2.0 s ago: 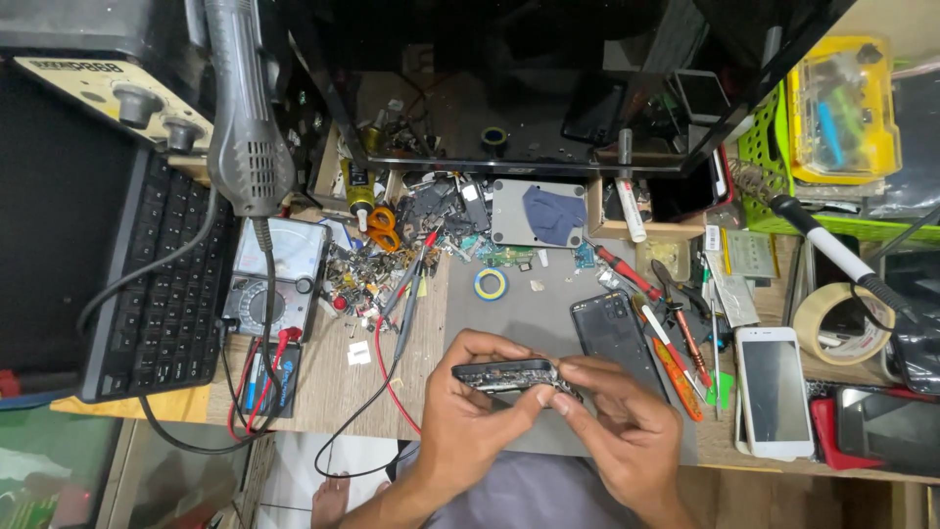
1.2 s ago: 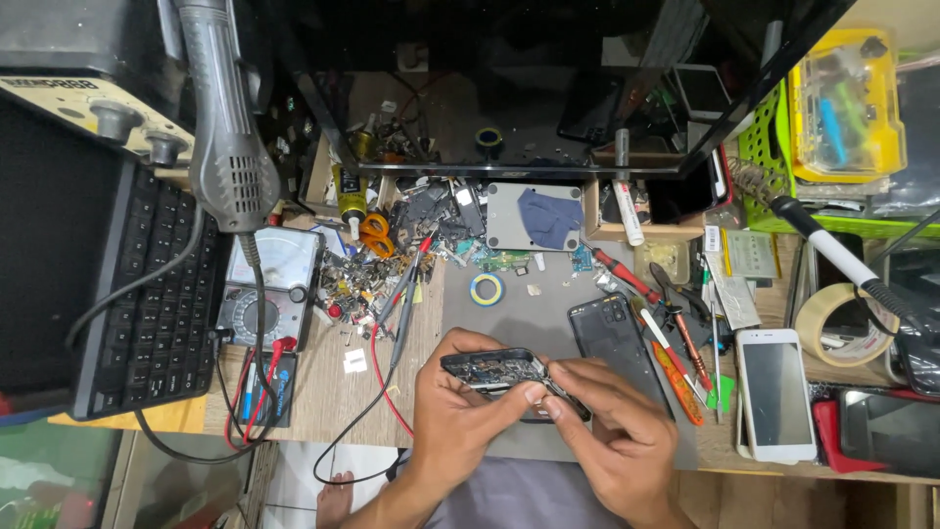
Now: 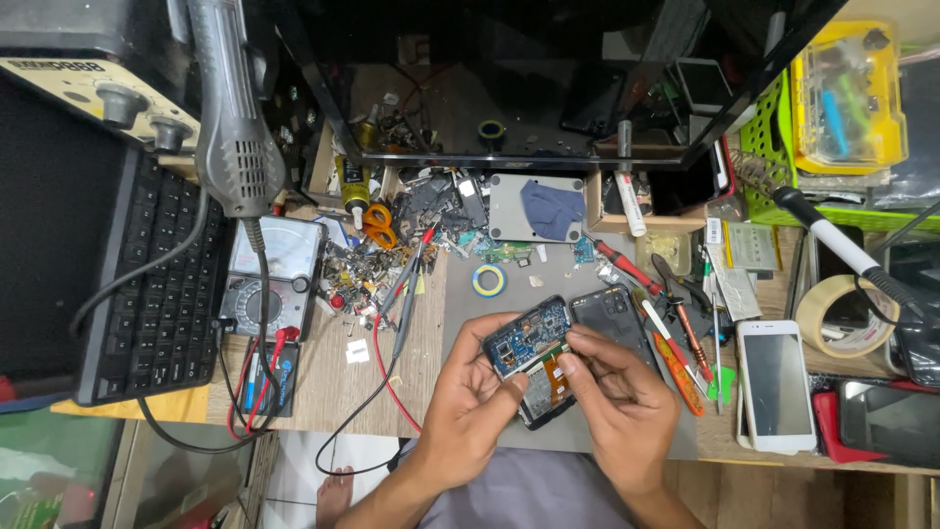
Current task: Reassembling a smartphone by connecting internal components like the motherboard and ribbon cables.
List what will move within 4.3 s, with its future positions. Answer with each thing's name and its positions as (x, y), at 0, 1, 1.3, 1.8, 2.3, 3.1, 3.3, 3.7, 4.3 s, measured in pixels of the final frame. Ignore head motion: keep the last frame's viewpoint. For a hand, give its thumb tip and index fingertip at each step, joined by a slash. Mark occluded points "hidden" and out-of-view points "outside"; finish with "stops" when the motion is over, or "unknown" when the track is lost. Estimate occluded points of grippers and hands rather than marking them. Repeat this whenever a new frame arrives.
opened smartphone with exposed blue motherboard: (538, 364) (546, 367) (549, 371) (552, 390) (553, 395) (550, 407) (547, 397) (545, 395) (550, 421)
left hand: (524, 387)/(524, 317) (544, 405)/(543, 347) (548, 407)/(549, 359) (558, 418)/(552, 384) (563, 418)/(557, 388) (560, 425)/(553, 396) (560, 422)/(548, 388) (557, 423)/(546, 386) (555, 433)/(550, 406)
right hand: (566, 371)/(574, 342) (579, 376)/(589, 355) (583, 381)/(597, 365) (586, 395)/(600, 384) (586, 399)/(603, 391) (585, 409)/(604, 397) (584, 407)/(601, 397) (583, 407)/(600, 396) (586, 413)/(616, 380)

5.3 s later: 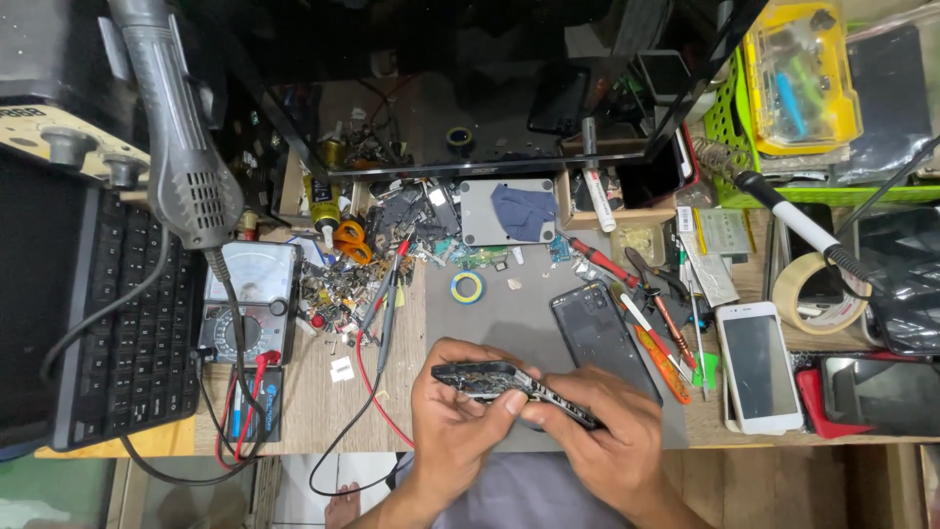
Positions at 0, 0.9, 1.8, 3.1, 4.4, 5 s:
opened smartphone with exposed blue motherboard: (514, 389) (523, 378) (525, 382) (524, 381) (518, 380) (520, 368)
left hand: (517, 401)/(490, 361) (517, 374)/(497, 331) (519, 368)/(506, 333) (514, 377)/(512, 337) (505, 372)/(507, 338) (516, 358)/(506, 322)
right hand: (528, 411)/(542, 392) (533, 412)/(552, 353) (543, 406)/(544, 354) (536, 416)/(541, 358) (527, 414)/(527, 358) (533, 403)/(534, 346)

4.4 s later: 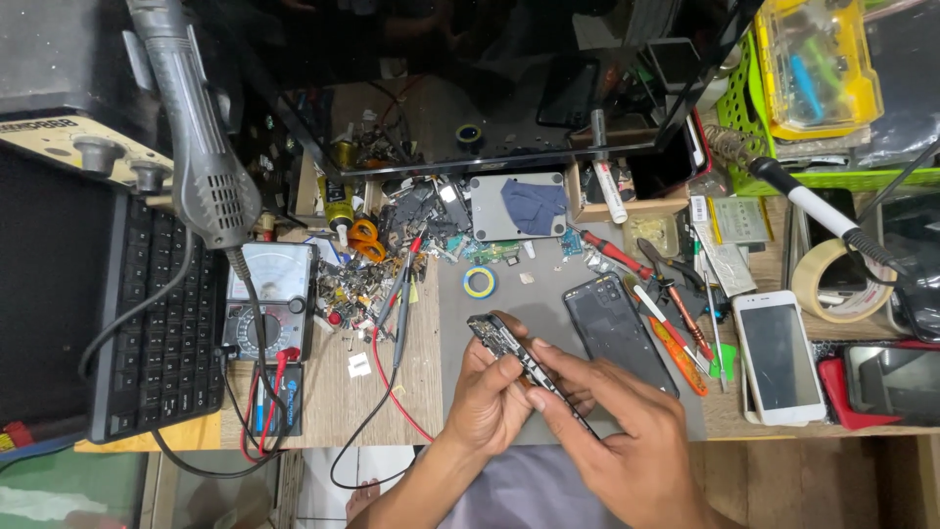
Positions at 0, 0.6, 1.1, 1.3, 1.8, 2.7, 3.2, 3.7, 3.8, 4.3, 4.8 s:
opened smartphone with exposed blue motherboard: (530, 373) (532, 361) (541, 340) (550, 333) (556, 337) (558, 337) (555, 348) (548, 354) (548, 353) (552, 355) (557, 356)
left hand: (517, 365)/(519, 332) (528, 351)/(518, 316) (538, 331)/(462, 270) (552, 333)/(540, 320) (551, 338)/(550, 331) (552, 336)/(548, 326) (551, 342)/(486, 266) (550, 343)/(516, 278) (550, 340)/(512, 276) (553, 348)/(512, 266) (557, 350)/(522, 279)
right hand: (540, 406)/(539, 350) (546, 395)/(546, 339) (562, 391)/(546, 322) (575, 385)/(558, 321) (574, 386)/(560, 324) (574, 389)/(562, 325) (577, 394)/(560, 329) (582, 395)/(561, 334) stops

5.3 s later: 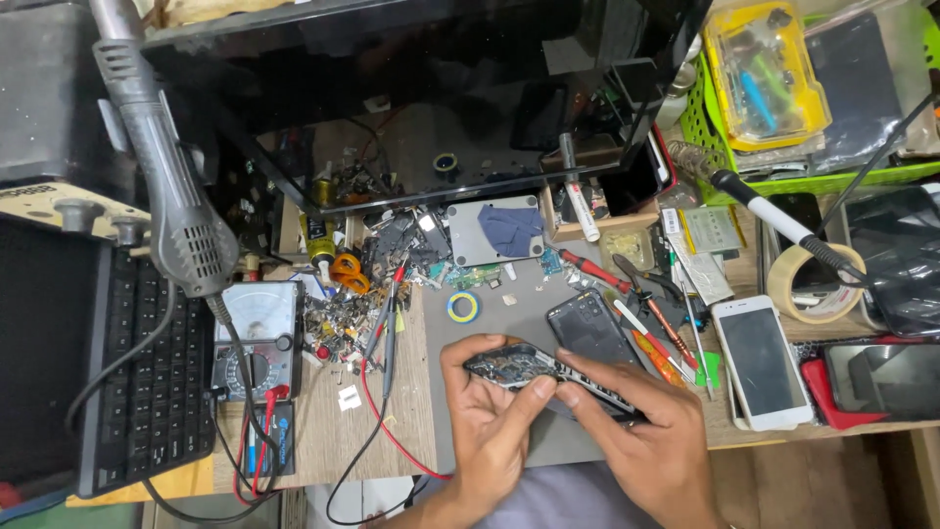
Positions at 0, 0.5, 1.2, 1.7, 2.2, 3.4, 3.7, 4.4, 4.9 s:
opened smartphone with exposed blue motherboard: (543, 379) (538, 397) (572, 406) (576, 391) (570, 384) (582, 393) (581, 390) (585, 394) (587, 386)
left hand: (546, 391)/(495, 337) (561, 405)/(508, 373) (577, 412)/(553, 382) (583, 405)/(560, 369) (577, 398)/(557, 352) (582, 413)/(571, 357) (582, 410)/(571, 356) (590, 407)/(574, 357) (587, 406)/(583, 345)
right hand: (565, 401)/(564, 359) (574, 402)/(569, 357) (588, 394)/(574, 358) (594, 392)/(613, 347) (591, 389)/(600, 385) (601, 389)/(620, 389) (601, 392)/(620, 388) (605, 400)/(626, 394) (618, 396)/(645, 350)

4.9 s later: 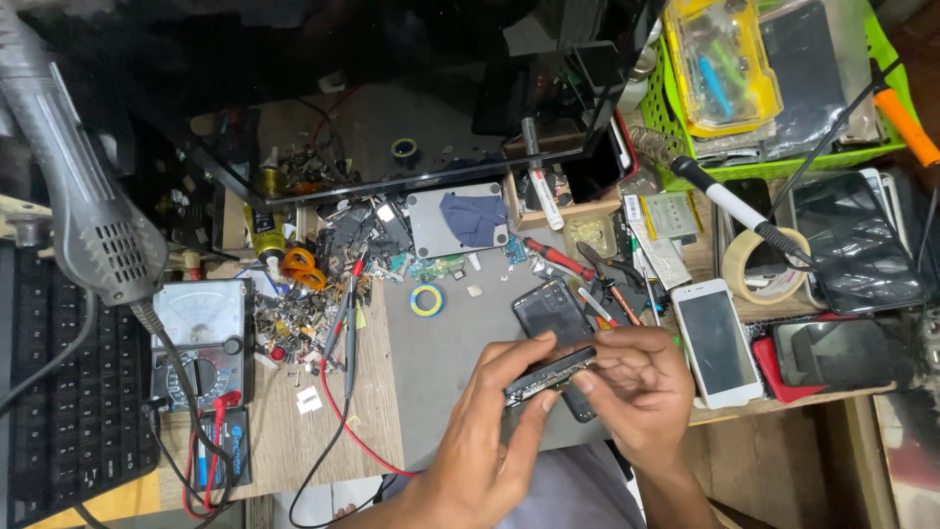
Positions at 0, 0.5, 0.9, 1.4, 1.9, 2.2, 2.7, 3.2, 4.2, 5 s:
opened smartphone with exposed blue motherboard: (551, 378) (555, 374) (523, 374) (501, 375) (507, 389) (506, 390) (506, 390) (497, 395) (489, 387) (499, 389)
thin red-handled metal tool: (608, 319) (608, 319) (608, 319) (608, 319) (608, 319) (608, 319) (608, 319) (608, 319) (608, 319) (636, 328)
left hand: (551, 401)/(546, 340) (555, 399)/(559, 341) (525, 375)/(494, 308) (514, 366)/(471, 302) (527, 386)/(493, 306) (522, 384)/(494, 310) (525, 389)/(496, 318) (513, 389)/(494, 314) (521, 390)/(502, 305) (527, 395)/(508, 312)
right hand: (581, 385)/(607, 337) (582, 380)/(592, 348) (563, 382)/(561, 325) (552, 384)/(537, 354) (553, 381)/(547, 359) (552, 382)/(546, 364) (551, 383)/(548, 377) (547, 398)/(537, 380) (685, 353)/(685, 337) (654, 350)/(661, 334)

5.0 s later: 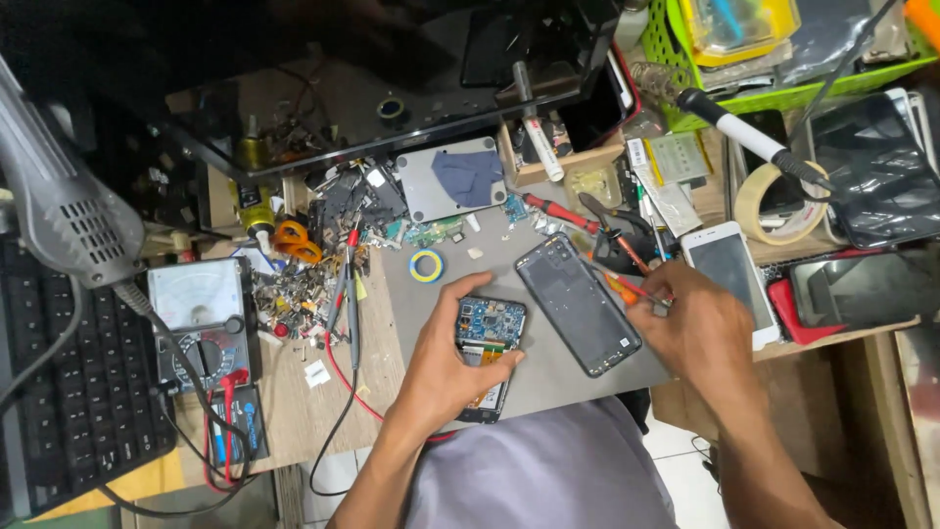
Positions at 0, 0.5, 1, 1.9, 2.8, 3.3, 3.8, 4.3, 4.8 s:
thin red-handled metal tool: (629, 287) (601, 344) (587, 362) (588, 367) (589, 372) (590, 370) (590, 365) stops
left hand: (514, 362)/(489, 280) (504, 361)/(482, 286) (507, 362)/(480, 292) (508, 363)/(479, 296) (501, 367)/(481, 309) stops
right hand: (646, 308)/(653, 291) (574, 358)/(575, 341) (552, 369)/(563, 350) (552, 371)/(564, 354) (549, 376)/(562, 358) (551, 376)/(563, 357) (551, 371)/(565, 352) stops

